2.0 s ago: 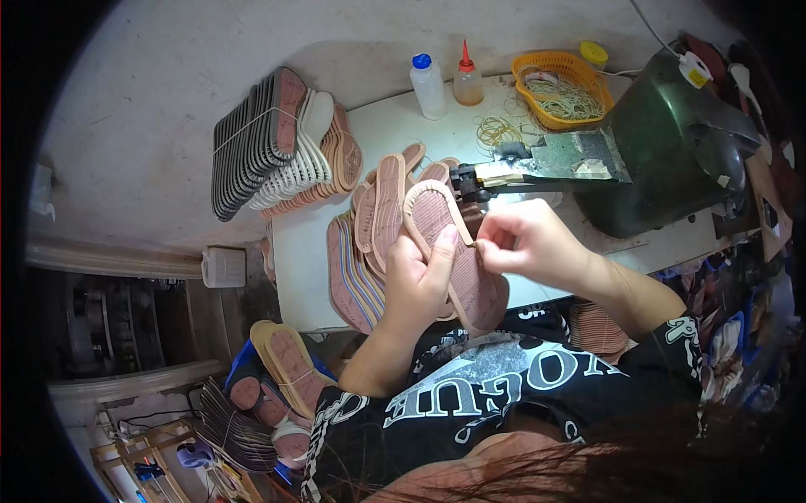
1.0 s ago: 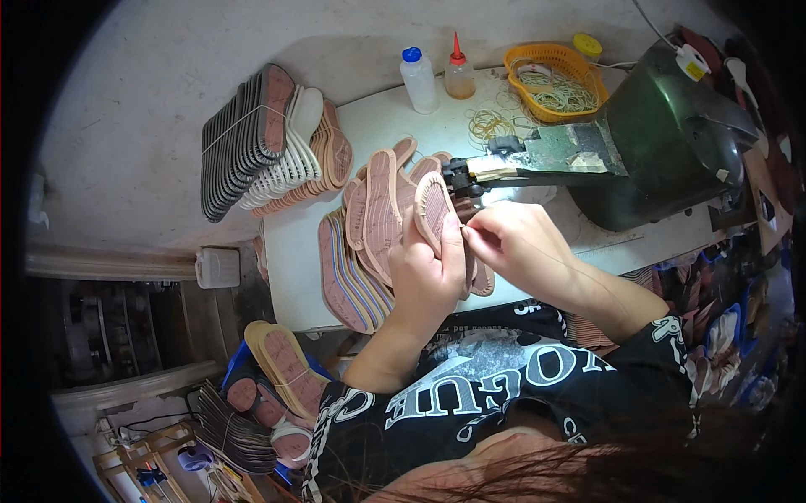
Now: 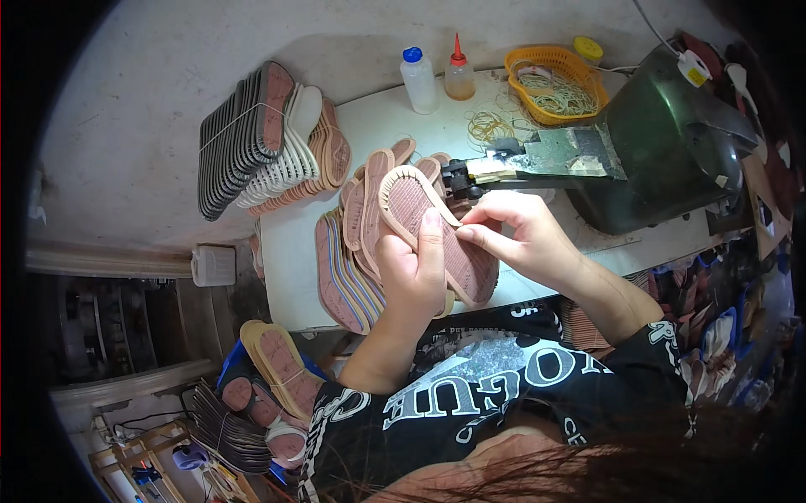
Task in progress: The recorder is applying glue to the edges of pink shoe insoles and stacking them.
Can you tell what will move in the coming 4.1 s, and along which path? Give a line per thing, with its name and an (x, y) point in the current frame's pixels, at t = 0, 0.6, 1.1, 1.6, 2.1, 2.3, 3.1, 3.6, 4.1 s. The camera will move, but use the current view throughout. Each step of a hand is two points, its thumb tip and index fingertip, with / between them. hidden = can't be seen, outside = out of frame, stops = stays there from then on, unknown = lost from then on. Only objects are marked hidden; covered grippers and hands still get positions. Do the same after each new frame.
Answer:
pink insole with beige edge: (441, 236) (453, 218) (470, 218) (473, 216) (487, 211) (486, 186) (410, 215) stops
pink insole with beige edge: (329, 268) (329, 268) (329, 268) (329, 268) (329, 268) (329, 268) (305, 280) (439, 252) (470, 222)
left hand: (435, 216)/(427, 194) (435, 179)/(425, 156) (466, 184)/(455, 171) (463, 173)/(452, 157) (467, 142)/(450, 145) (466, 119)/(445, 124) (318, 275)/(280, 271) (442, 242)/(428, 214) (491, 244)/(462, 214)
right hand: (465, 237)/(473, 232) (490, 242)/(489, 234) (496, 219)/(502, 204) (509, 223)/(513, 220) (524, 251)/(506, 247) (520, 211)/(501, 215) (436, 318)/(454, 325) (480, 257)/(450, 251) (487, 268)/(483, 274)

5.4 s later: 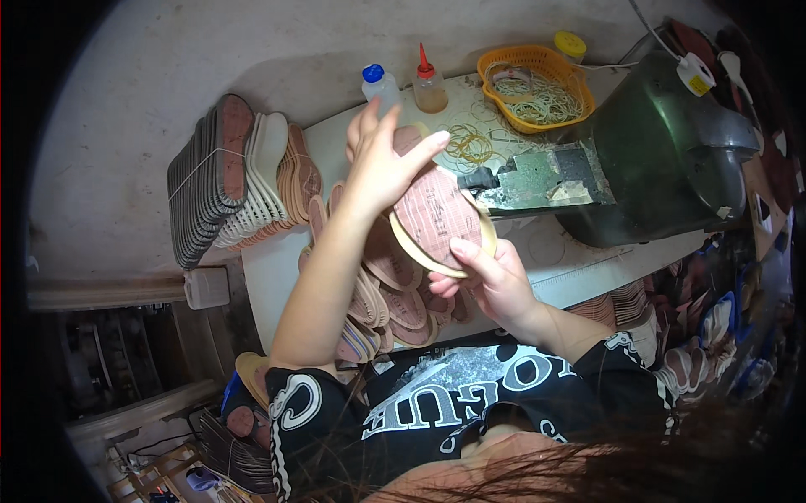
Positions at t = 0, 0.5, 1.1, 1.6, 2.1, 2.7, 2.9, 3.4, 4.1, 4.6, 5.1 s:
pink insole with beige edge: (432, 205) (414, 189) (387, 226) (431, 301) (456, 275) (439, 204) (434, 185) (424, 192) (455, 290) (465, 233) (376, 261)
left hand: (436, 144)/(403, 117) (435, 193)/(413, 174) (424, 194)/(388, 195) (432, 202)/(418, 236) (439, 223)/(422, 238) (431, 152)/(408, 183) (421, 146)/(384, 105) (439, 198)/(419, 179) (453, 209)/(434, 243) (433, 173)/(396, 214) (375, 232)/(379, 205)
right hand: (458, 246)/(438, 256) (450, 226)/(424, 228) (465, 202)/(436, 215) (464, 209)/(448, 214) (460, 236)/(447, 240) (456, 272)/(440, 281) (450, 246)/(432, 255) (458, 217)/(429, 229) (472, 228)/(454, 246) (489, 265)/(470, 258) (416, 296)/(429, 272)

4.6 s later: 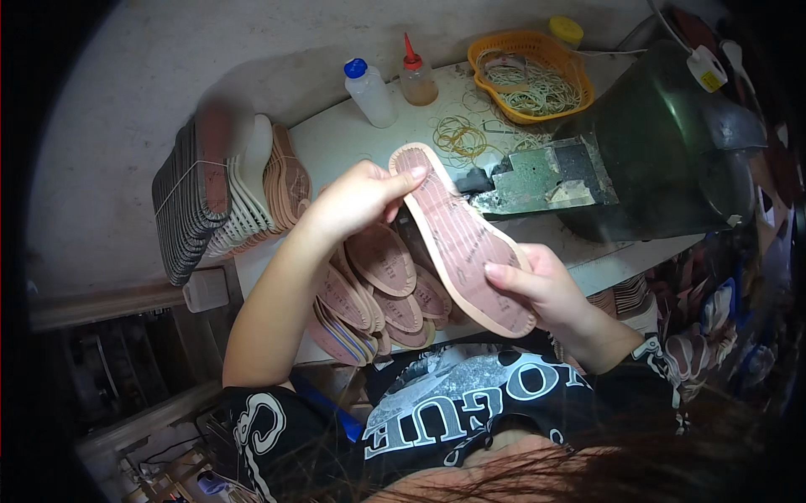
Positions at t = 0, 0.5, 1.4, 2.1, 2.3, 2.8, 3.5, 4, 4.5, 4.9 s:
pink insole with beige edge: (462, 241) (381, 268) (404, 284) (398, 288) (400, 287) (401, 282) (409, 278) (398, 294) (410, 302) (445, 265)
left hand: (428, 173)/(389, 216) (367, 242)/(371, 210) (394, 274)/(378, 246) (379, 275)/(360, 246) (379, 267)/(366, 241) (410, 274)/(383, 241) (422, 273)/(391, 242) (405, 291)/(366, 252) (396, 279)/(370, 245) (421, 195)/(413, 199)
right hand: (488, 271)/(468, 262) (412, 308)/(425, 281) (430, 291)/(442, 289) (432, 281)/(434, 273) (437, 288)/(436, 284) (448, 296)/(464, 280) (453, 287)/(465, 284) (443, 307)/(453, 290) (455, 303)/(454, 295) (471, 320)/(451, 307)

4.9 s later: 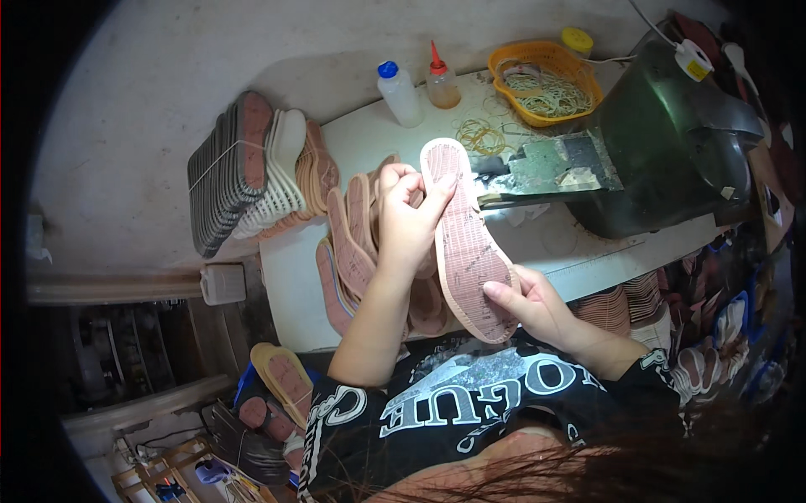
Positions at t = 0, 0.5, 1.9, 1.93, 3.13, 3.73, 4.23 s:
pink insole with beige edge: (467, 243) (469, 206) (395, 347) (398, 347) (453, 262) (457, 264) (464, 261)
left hand: (448, 179)/(441, 184) (448, 140)/(433, 155) (446, 303)/(460, 324) (450, 303)/(463, 321) (452, 270)/(456, 235) (457, 272)/(464, 243) (463, 270)/(472, 235)
right hand: (490, 293)/(472, 283) (495, 231)/(479, 237) (462, 255)/(475, 281) (464, 241)/(480, 278) (478, 238)/(478, 240) (488, 243)/(476, 248) (485, 249)/(479, 254)

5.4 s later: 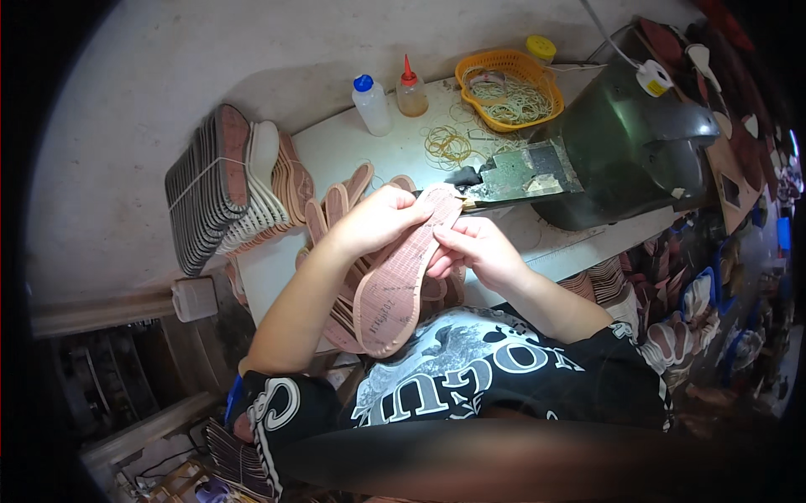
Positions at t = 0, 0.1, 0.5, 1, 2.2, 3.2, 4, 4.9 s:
pink insole with beige edge: (403, 270) (418, 273) (471, 254) (401, 253) (374, 272) stops
pink insole with beige edge: (338, 333) (338, 333) (338, 333) (338, 333) (361, 253) (421, 224) (429, 197) (401, 190)
left hand: (434, 210)/(424, 230) (439, 207)/(428, 232) (442, 198)/(423, 232) (360, 229)/(378, 222) (378, 262)/(358, 241) (409, 192)/(402, 191) (417, 155)/(389, 147) (420, 193)/(402, 178)
right hand: (441, 230)/(429, 247) (449, 226)/(441, 245) (469, 257)/(453, 258) (422, 298)/(431, 291) (388, 292)/(382, 254) (441, 230)/(436, 246) (440, 249)/(425, 246) (452, 204)/(422, 217)

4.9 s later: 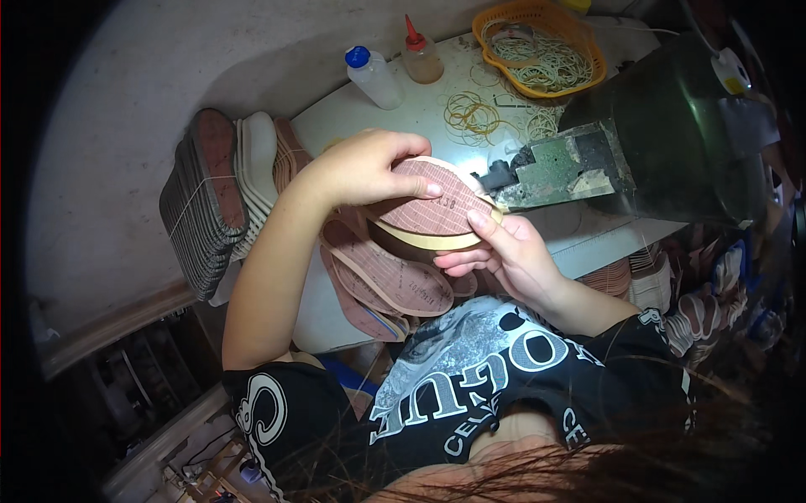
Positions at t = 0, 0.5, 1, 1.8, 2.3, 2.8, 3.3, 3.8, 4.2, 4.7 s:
pink insole with beige edge: (416, 204) (421, 272) (486, 262) (458, 204) (452, 195) (420, 228) (482, 283) (488, 234) (378, 262) (406, 247)
pink insole with unfolded yellowish edge: (356, 314) (356, 314) (356, 314) (356, 314) (356, 314) (356, 314) (356, 314) (356, 314) (344, 313) (333, 311)
left hand: (440, 197)/(418, 173) (447, 208)/(426, 224) (465, 221)/(456, 245) (435, 162)/(420, 182) (456, 205)/(465, 169) (457, 206)/(431, 211) (471, 201)/(458, 236) (452, 168)/(419, 212) (273, 249)/(330, 290) (344, 306)/(323, 308)
right hand: (480, 210)/(445, 221) (477, 216)/(458, 223) (503, 263)/(487, 266) (484, 285)/(469, 285) (471, 226)/(451, 232) (479, 206)/(450, 219) (485, 219)/(469, 237) (520, 261)/(507, 255) (438, 327)/(416, 287) (445, 309)/(428, 282)

